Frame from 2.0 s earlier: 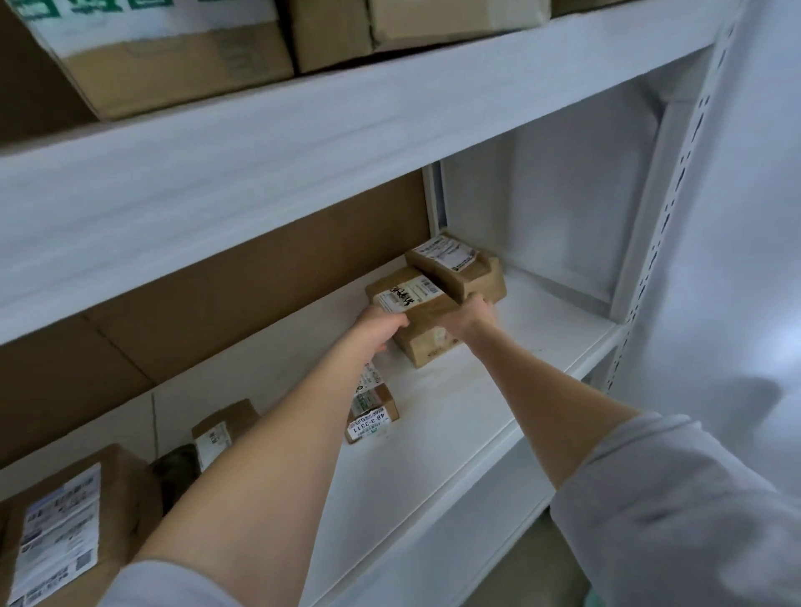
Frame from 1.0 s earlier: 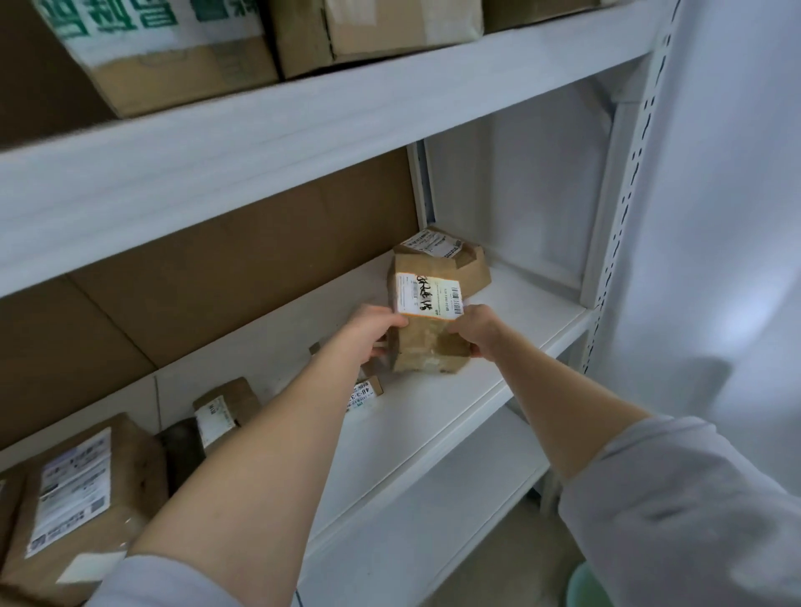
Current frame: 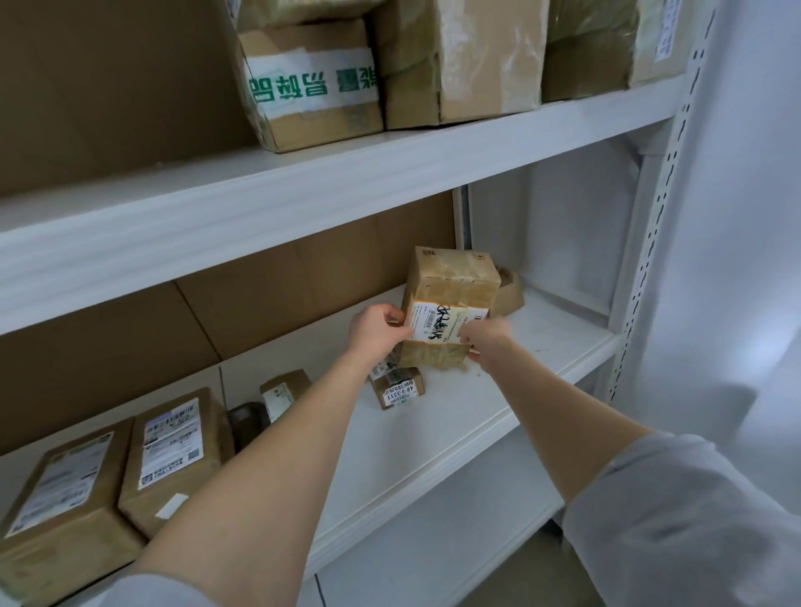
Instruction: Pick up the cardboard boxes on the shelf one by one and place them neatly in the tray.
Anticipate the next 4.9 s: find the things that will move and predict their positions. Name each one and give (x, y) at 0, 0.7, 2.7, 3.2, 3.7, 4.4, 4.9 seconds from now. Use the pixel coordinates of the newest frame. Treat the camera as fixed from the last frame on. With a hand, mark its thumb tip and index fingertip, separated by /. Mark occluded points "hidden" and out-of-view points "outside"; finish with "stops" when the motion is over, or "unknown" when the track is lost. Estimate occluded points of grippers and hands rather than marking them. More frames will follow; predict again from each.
cardboard box with orange-edged label and black handwriting: (447, 308) (437, 302) (387, 318) (386, 317) (397, 317) (395, 320) (402, 312)
left hand: (414, 335)/(408, 324) (411, 307)/(408, 288) (390, 308)/(382, 317) (355, 305)/(374, 320) (386, 308)/(381, 315) (373, 331)/(375, 325) (429, 325)/(384, 311)
right hand: (466, 341)/(462, 329) (456, 329)/(452, 318) (392, 286)/(417, 302) (421, 318)/(412, 333) (431, 322)/(426, 319) (412, 313)/(423, 322) (423, 310)/(427, 313)

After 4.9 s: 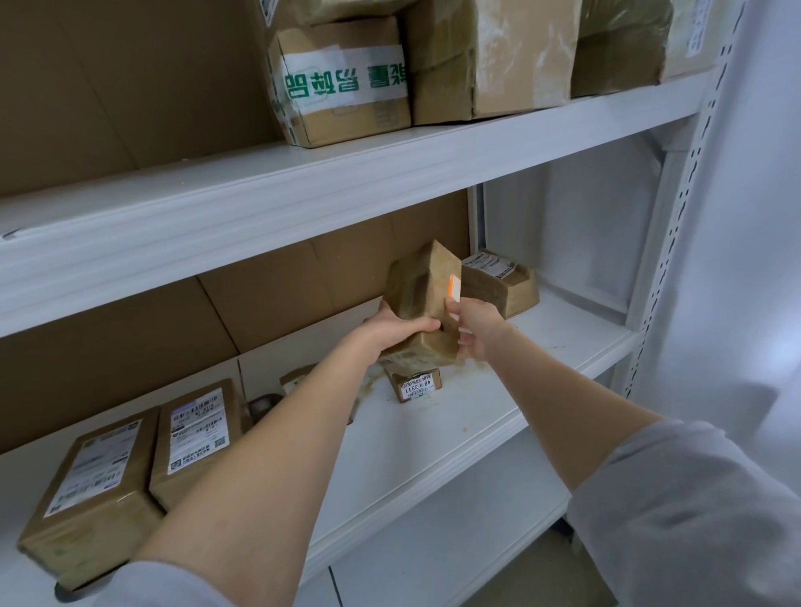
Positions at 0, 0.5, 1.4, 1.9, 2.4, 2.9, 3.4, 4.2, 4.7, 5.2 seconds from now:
cardboard box with orange-edged label and black handwriting: (422, 305) (397, 314) (290, 352) (142, 402) (125, 431) stops
left hand: (451, 318)/(403, 305) (385, 298)/(408, 327) (247, 358)/(251, 358) (71, 397)/(71, 404) (44, 430)/(53, 433) (141, 379)/(132, 355) (307, 344)/(311, 346) (484, 310)/(467, 305) (501, 283)/(490, 281) (500, 284)/(494, 286)
right hand: (443, 304)/(446, 307) (423, 308)/(417, 344) (297, 342)/(308, 356) (123, 399)/(148, 409) (103, 421)/(118, 423) (179, 389)/(206, 382) (324, 350)/(327, 344) (495, 307)/(500, 309) (513, 275)/(545, 275) (506, 282)/(517, 289)

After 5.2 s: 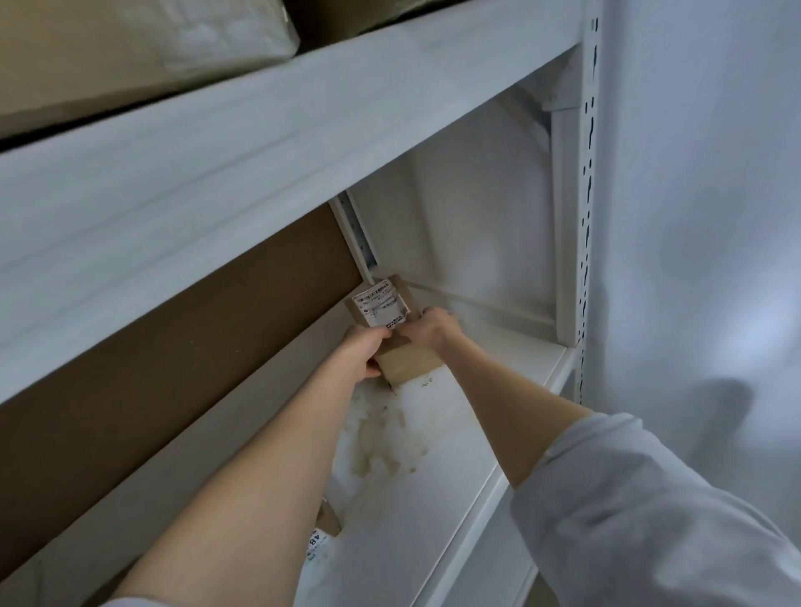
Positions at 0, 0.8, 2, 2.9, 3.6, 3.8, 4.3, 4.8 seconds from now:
wet-stained cardboard box with white shipping label: (396, 328) (399, 372) (399, 366) (361, 381) (380, 384) (389, 380) (379, 382) (377, 383)
left hand: (390, 334)/(387, 333) (390, 414)/(375, 396) (350, 417)/(356, 401) (256, 394)/(296, 413) (290, 409)/(311, 412) (296, 418)/(315, 403) (292, 401)/(312, 401) (293, 393)/(321, 400)
right hand: (399, 324)/(419, 323) (422, 414)/(419, 393) (359, 402)/(399, 395) (400, 424)/(405, 419) (408, 426)/(423, 363) (412, 404)/(427, 353) (425, 428)/(406, 398) (389, 380)/(397, 404)

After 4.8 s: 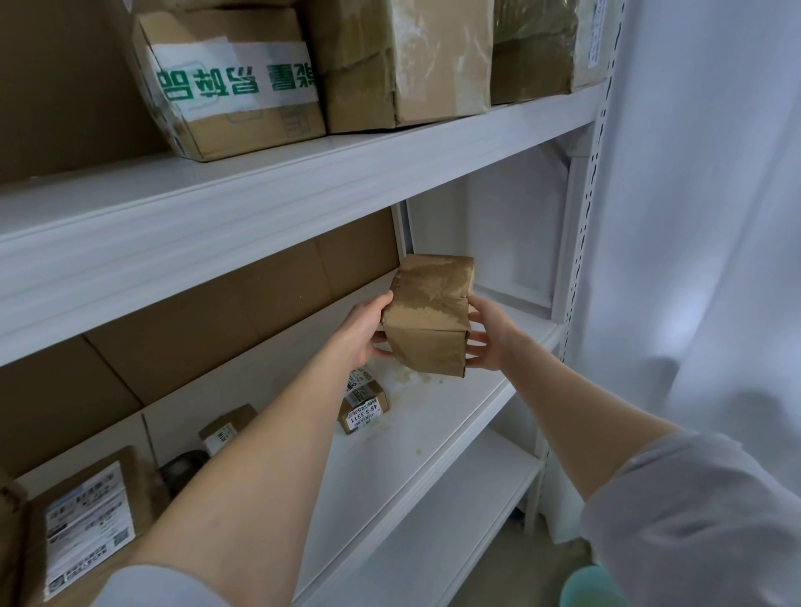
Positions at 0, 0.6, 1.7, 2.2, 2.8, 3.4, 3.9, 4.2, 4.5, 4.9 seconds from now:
wet-stained cardboard box with white shipping label: (429, 314) (439, 315) (423, 309) (427, 314) (399, 322) (336, 328) (266, 357) (215, 398) (138, 438) (60, 488)
left hand: (393, 294)/(403, 306) (418, 289)/(414, 312) (415, 311)/(404, 283) (413, 296)/(433, 292) (368, 295)/(343, 290) (318, 305)/(326, 326) (232, 336)/(234, 333) (165, 376)/(145, 353) (62, 405)/(58, 384) (1, 447)/(9, 451)
right hand: (455, 293)/(450, 318) (452, 300)/(448, 320) (442, 322)/(451, 308) (423, 284)/(433, 321) (408, 318)/(419, 332) (343, 319)/(351, 338) (274, 347)/(291, 361) (209, 385)/(245, 394) (137, 418)/(181, 430) (29, 460)/(108, 470)

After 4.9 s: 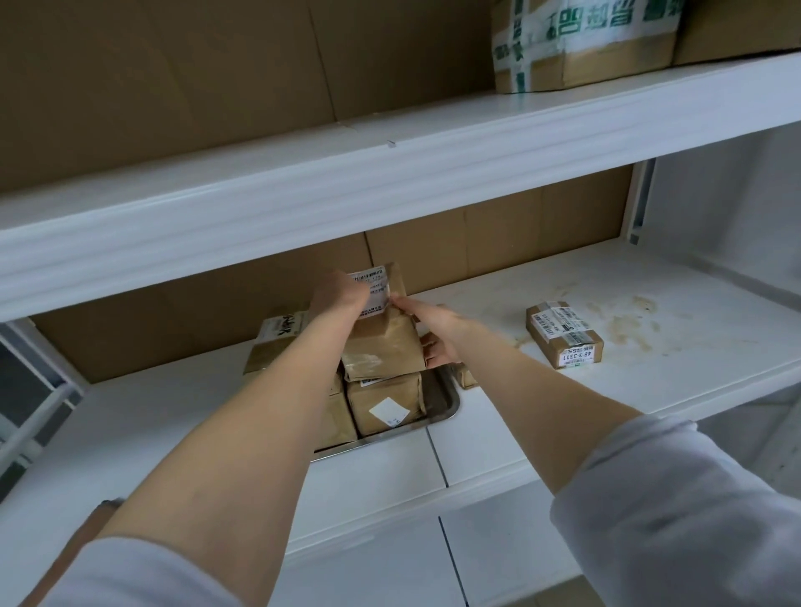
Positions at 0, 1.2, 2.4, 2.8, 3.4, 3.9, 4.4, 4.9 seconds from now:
small taped cardboard box with small white labels: (464, 374) (464, 374) (505, 350) (528, 350) (548, 321) (551, 314) (547, 307) (550, 315)
left hand: (357, 285)/(354, 291) (413, 265)/(409, 251) (504, 326)/(487, 324) (516, 333)/(516, 331) (528, 295)/(532, 304) (548, 273)/(514, 272) (557, 284)/(510, 266) (533, 275)/(527, 294)
right hand: (384, 293)/(403, 322) (433, 292)/(448, 297) (523, 343)/(528, 346) (526, 343)/(544, 349) (534, 313)/(551, 320) (542, 333)/(571, 318) (539, 349)/(580, 297) (531, 315)/(553, 323)

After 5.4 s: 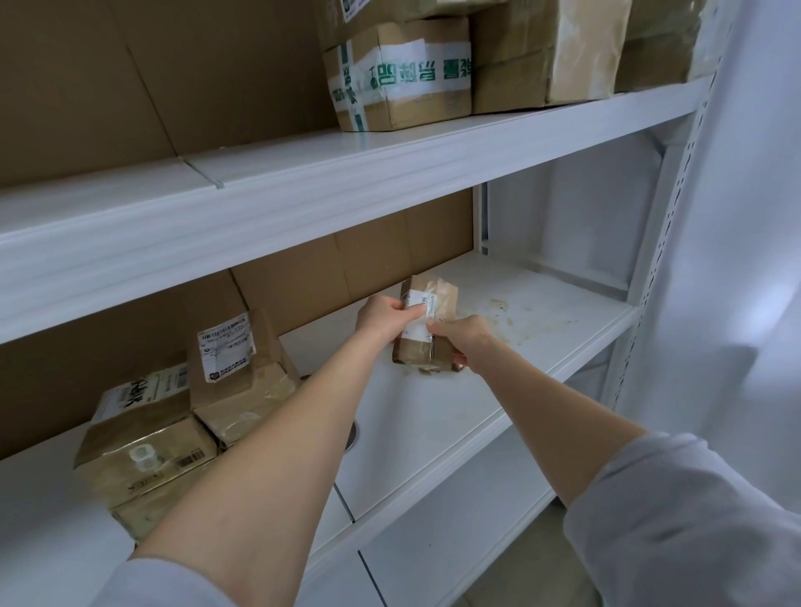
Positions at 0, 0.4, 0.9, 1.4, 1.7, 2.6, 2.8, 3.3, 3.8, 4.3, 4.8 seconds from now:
small taped cardboard box with small white labels: (425, 323) (419, 320) (413, 318) (407, 322) (415, 325) (421, 330) (422, 332) (423, 327) (423, 327) (413, 328) (395, 321)
left hand: (425, 308)/(418, 317) (441, 322)/(416, 314) (450, 323)/(391, 302) (414, 305)/(417, 318) (396, 316)/(408, 308) (400, 313)/(409, 316) (396, 313)/(406, 321) (403, 321)/(408, 330) (400, 321)/(408, 330) (403, 312)/(403, 327) (394, 298)/(391, 320)
right hand: (422, 320)/(436, 335) (443, 321)/(450, 326) (432, 309)/(437, 314) (447, 322)/(441, 332) (447, 333)/(434, 331) (434, 314)/(440, 325) (432, 314)/(438, 323) (436, 311)/(435, 321) (440, 308)/(439, 316) (433, 313)/(425, 314) (404, 295)/(393, 312)

